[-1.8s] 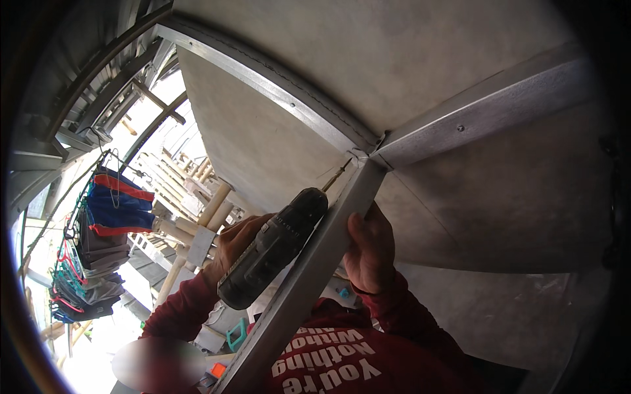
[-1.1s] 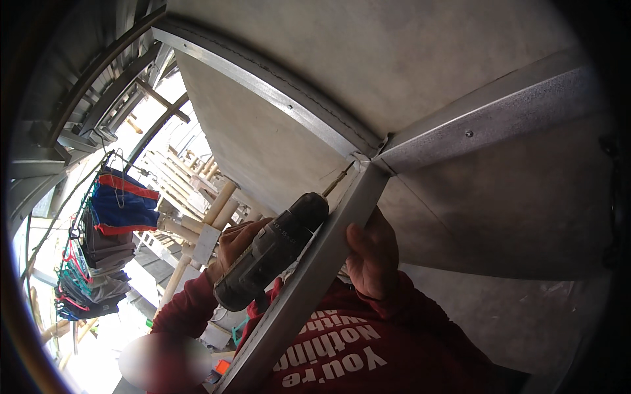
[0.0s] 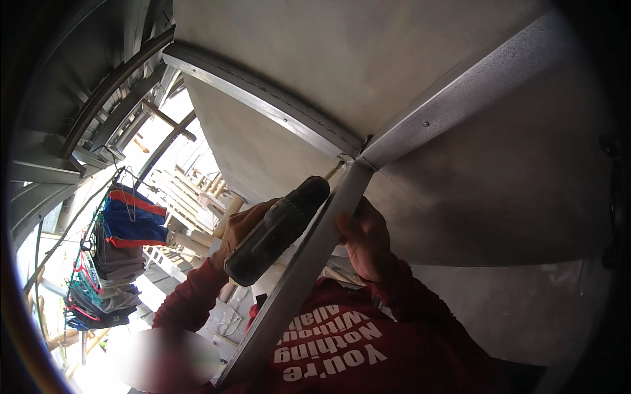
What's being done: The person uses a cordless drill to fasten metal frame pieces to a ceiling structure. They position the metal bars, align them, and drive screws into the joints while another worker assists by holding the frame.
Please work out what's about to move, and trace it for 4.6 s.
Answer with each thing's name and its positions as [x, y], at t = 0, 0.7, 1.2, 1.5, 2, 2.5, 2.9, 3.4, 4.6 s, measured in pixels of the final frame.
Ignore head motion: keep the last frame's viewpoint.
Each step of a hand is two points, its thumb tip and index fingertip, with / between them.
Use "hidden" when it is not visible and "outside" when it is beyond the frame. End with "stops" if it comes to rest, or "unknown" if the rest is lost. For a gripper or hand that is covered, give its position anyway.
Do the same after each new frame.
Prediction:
black cordless drill: [277, 230] [255, 321] [339, 379] [336, 369] [357, 340] [367, 340] outside hidden hidden
left hand: [280, 238]/[279, 203] [254, 331]/[214, 322] [357, 393]/outside [354, 380]/outside [358, 377]/[346, 374] [337, 352]/[338, 350] [330, 339]/[326, 338] [331, 335]/[328, 334] [290, 352]/[289, 350]
right hand: [340, 215]/[332, 202] [360, 268]/[337, 230] [358, 373]/[304, 350] [355, 366]/[303, 350] [375, 361]/[331, 346] [379, 354]/[364, 351] outside unknown

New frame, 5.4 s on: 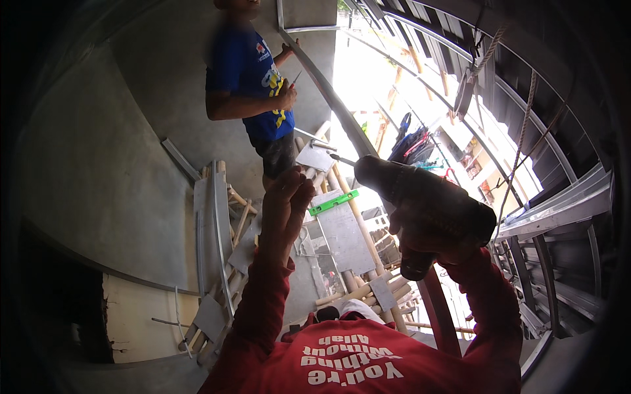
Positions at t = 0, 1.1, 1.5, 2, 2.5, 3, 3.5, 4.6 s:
black cordless drill: [426, 202] [434, 146] [428, 122] [402, 145] [418, 131] [397, 127] [360, 79] hidden
left hand: [294, 181]/[297, 174] [358, 109]/[364, 101] [383, 148]/[399, 145] [384, 153]/[398, 165] [368, 145]/[379, 143] [343, 49]/[363, 55] [315, 179]/[325, 183] [286, 235]/[294, 237]
right hand: [411, 232]/[400, 191] [418, 180]/[415, 138] [414, 143]/[420, 122] [385, 157]/[394, 128] [404, 160]/[391, 148] [390, 165]/[383, 146] [361, 126]/[365, 111] [324, 53]/[334, 35]

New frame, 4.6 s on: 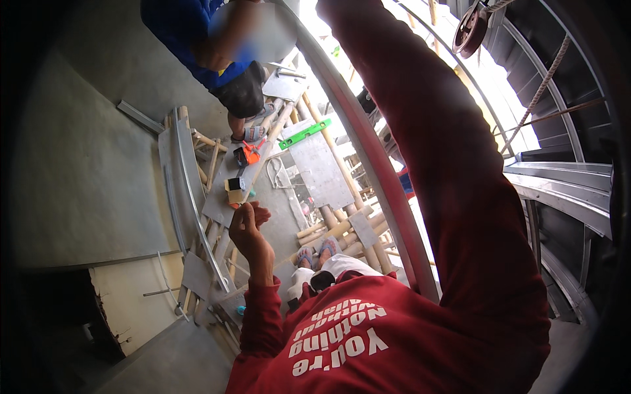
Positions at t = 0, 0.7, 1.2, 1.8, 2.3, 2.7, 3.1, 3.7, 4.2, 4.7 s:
left hand: [246, 204]/[256, 203] [277, 195]/[287, 198] [324, 142]/[340, 145] [354, 186]/[364, 191] [359, 194]/[368, 202] [358, 196]/[368, 198] [339, 156]/[357, 154] [366, 126]/[365, 119] stops
right hand: outside [398, 169]/[369, 177] [414, 200]/[378, 205] [375, 197]/[352, 201] [373, 200]/[353, 202] [374, 199]/[356, 202] [374, 203]/[364, 205] [370, 217]/[359, 220] [370, 227]/[352, 221] [365, 224]/[352, 222]

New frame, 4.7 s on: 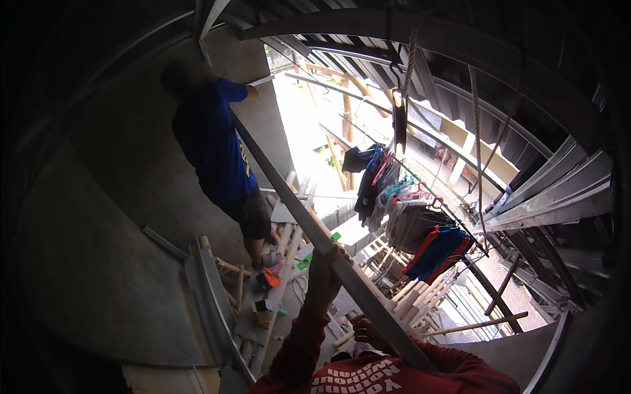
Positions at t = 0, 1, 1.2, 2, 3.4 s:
right hand: [363, 321]/[353, 322] [362, 315]/[351, 315] [362, 313]/[352, 313] [368, 304]/[357, 302] [339, 363]/[347, 363]

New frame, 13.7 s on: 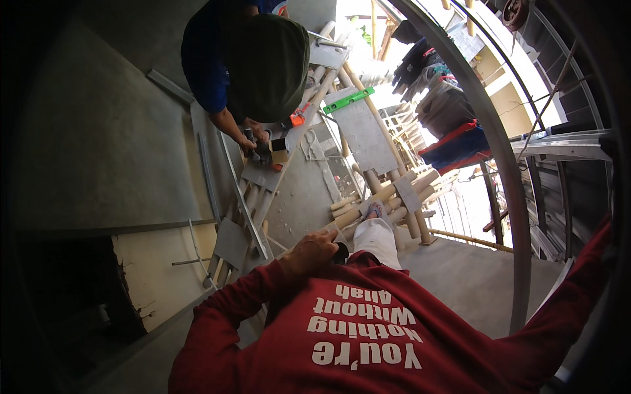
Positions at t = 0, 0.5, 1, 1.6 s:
left hand: [334, 256]/[335, 250] [336, 258]/[336, 249] [311, 251]/[314, 248] [301, 262]/[300, 260]

